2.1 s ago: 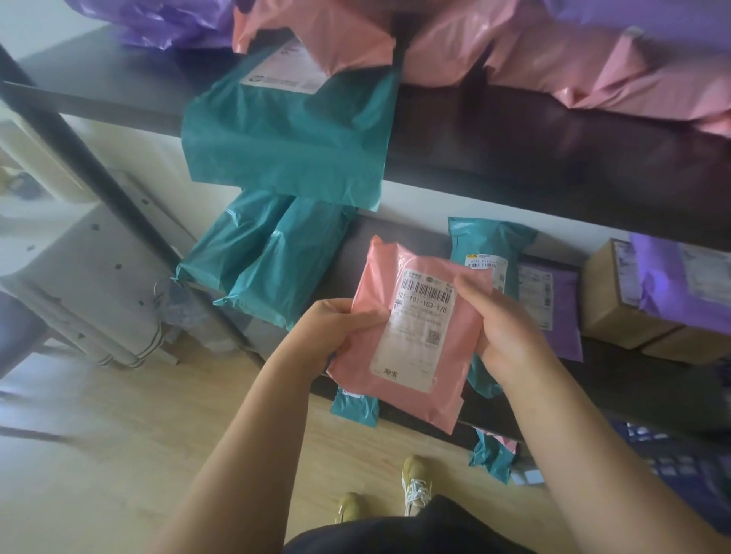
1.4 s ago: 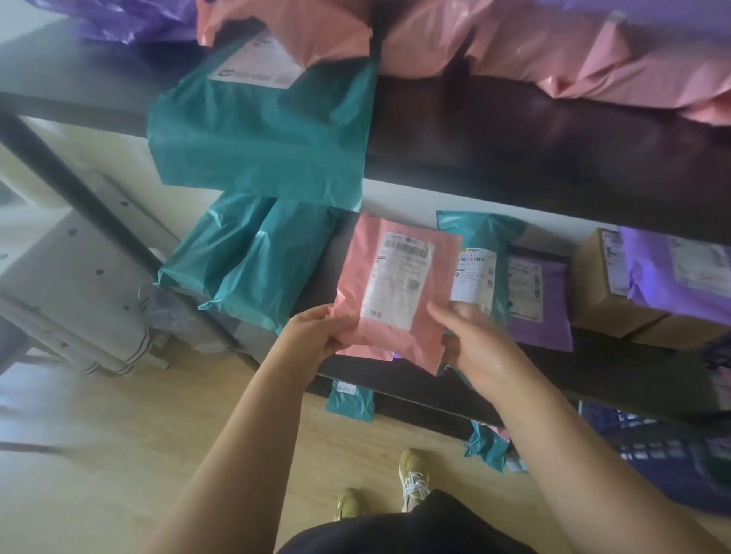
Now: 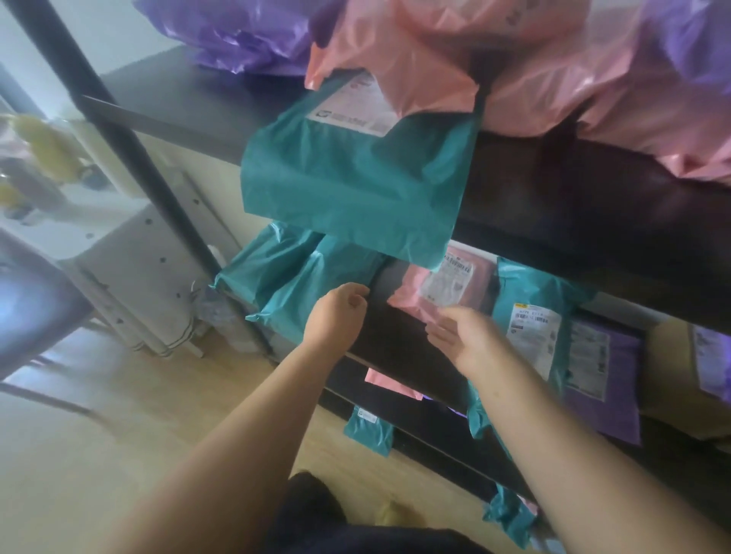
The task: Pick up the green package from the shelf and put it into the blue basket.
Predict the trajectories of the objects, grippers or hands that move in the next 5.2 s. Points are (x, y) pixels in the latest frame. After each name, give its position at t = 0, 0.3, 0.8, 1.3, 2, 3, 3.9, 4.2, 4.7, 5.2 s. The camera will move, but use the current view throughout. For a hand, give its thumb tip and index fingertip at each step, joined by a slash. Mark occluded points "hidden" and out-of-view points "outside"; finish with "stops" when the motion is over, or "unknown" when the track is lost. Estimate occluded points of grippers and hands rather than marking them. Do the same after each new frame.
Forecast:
long green mailer package: (320, 286) (320, 286) (304, 274) (294, 289) (283, 293) (281, 318) (257, 330) (250, 313) (233, 301) (238, 295)
left hand: (357, 299)/(367, 290) (312, 276)/(320, 267) (289, 282)/(297, 273) (279, 296)/(291, 300) (299, 294)/(299, 314) (297, 318)/(302, 336) (278, 299)/(299, 321) (280, 272)/(300, 293) (263, 252)/(290, 272) (268, 248)/(289, 273)
right hand: (437, 316)/(434, 313) (381, 304)/(384, 301) (322, 305)/(321, 300) (301, 316)/(312, 321) (303, 333)/(308, 311) (277, 356)/(305, 346) (323, 277)/(329, 287) (299, 283)/(307, 285) (257, 320)/(298, 302) (262, 318)/(304, 301)

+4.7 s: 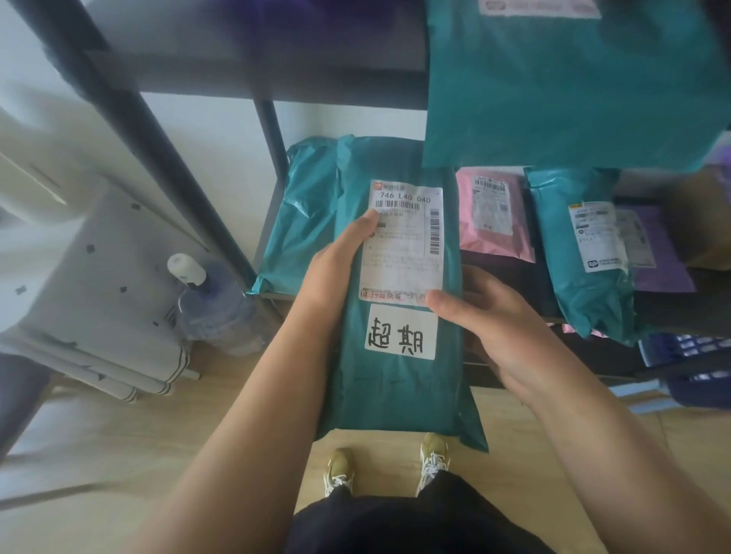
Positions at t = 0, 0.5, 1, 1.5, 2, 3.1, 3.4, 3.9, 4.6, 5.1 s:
long green mailer package: (400, 288) (403, 279) (551, 333) outside outside outside outside outside outside outside
left hand: (384, 222)/(395, 239) (387, 217)/(400, 241) (567, 308)/(548, 319) outside outside outside outside outside outside outside
right hand: (429, 300)/(427, 268) (426, 296)/(431, 265) (579, 357)/(579, 337) outside outside outside outside outside outside outside

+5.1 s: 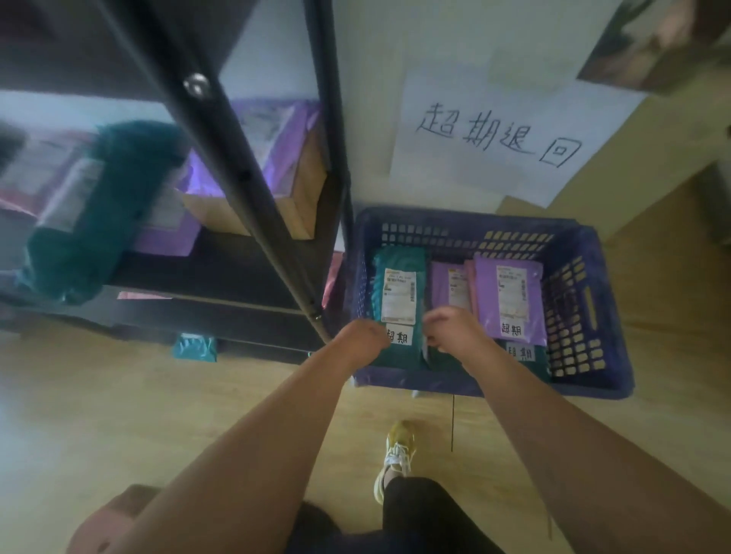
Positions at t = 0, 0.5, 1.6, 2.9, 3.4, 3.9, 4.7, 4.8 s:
left hand: (378, 337)/(381, 339) (177, 400)/(192, 389) outside outside outside outside outside outside
right hand: (426, 326)/(418, 324) (265, 399)/(258, 390) outside outside outside outside outside outside

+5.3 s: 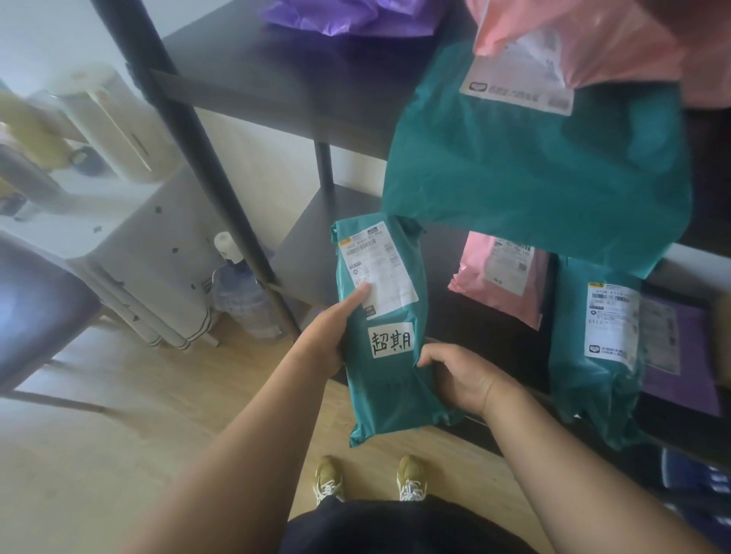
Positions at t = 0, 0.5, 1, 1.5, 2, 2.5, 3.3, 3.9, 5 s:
long green mailer package: (386, 326) (395, 348) (414, 343) (414, 308) (446, 319) (626, 445) outside outside outside
left hand: (375, 290)/(379, 304) (393, 318)/(388, 311) (405, 324)/(408, 334) (407, 277)/(410, 293) (442, 290)/(445, 307) (607, 446)/(604, 442) outside outside outside
right hand: (419, 367)/(392, 350) (417, 275)/(411, 269) (455, 262)/(444, 269) (427, 338)/(424, 322) (458, 355)/(458, 334) (601, 501)/(613, 461) outside outside outside

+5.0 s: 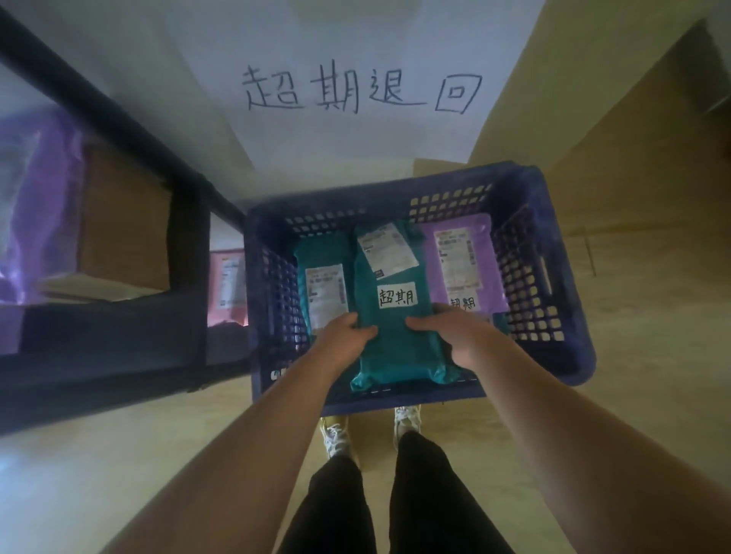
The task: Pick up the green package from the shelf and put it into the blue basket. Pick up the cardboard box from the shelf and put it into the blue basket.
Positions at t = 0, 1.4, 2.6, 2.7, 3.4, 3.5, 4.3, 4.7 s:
long green mailer package: (395, 303) (380, 297) stops
left hand: (377, 324)/(378, 316) (354, 364)/(343, 339) outside outside outside outside outside outside
right hand: (402, 325)/(405, 318) (394, 341)/(399, 334) outside outside outside outside outside outside

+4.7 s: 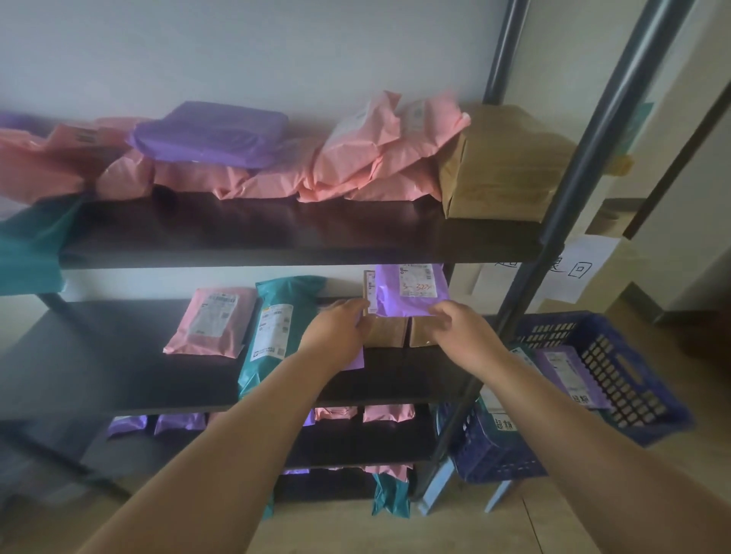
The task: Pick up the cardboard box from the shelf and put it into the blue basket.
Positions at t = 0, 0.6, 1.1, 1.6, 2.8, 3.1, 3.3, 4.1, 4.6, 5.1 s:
large brown cardboard box: (503, 163) (503, 163) (503, 163) (493, 159) (467, 191) (478, 198) (480, 195) (506, 229) (422, 345) (384, 411)
left hand: (366, 310)/(365, 302) (412, 242)/(417, 237) (463, 143)/(471, 117) (471, 150)/(481, 121) (428, 110)/(435, 96) (442, 148)/(424, 129) (449, 154)/(433, 152) (463, 217)/(439, 215) (383, 349)/(369, 317) (330, 381)/(329, 364)
right hand: (427, 322)/(427, 307) (475, 254)/(464, 233) (526, 138)/(520, 116) (528, 173)/(526, 149) (466, 204)/(482, 144) (528, 141)/(551, 125) (540, 173)/(538, 165) (568, 234)/(539, 233) (480, 377)/(469, 334) (429, 442)/(426, 386)

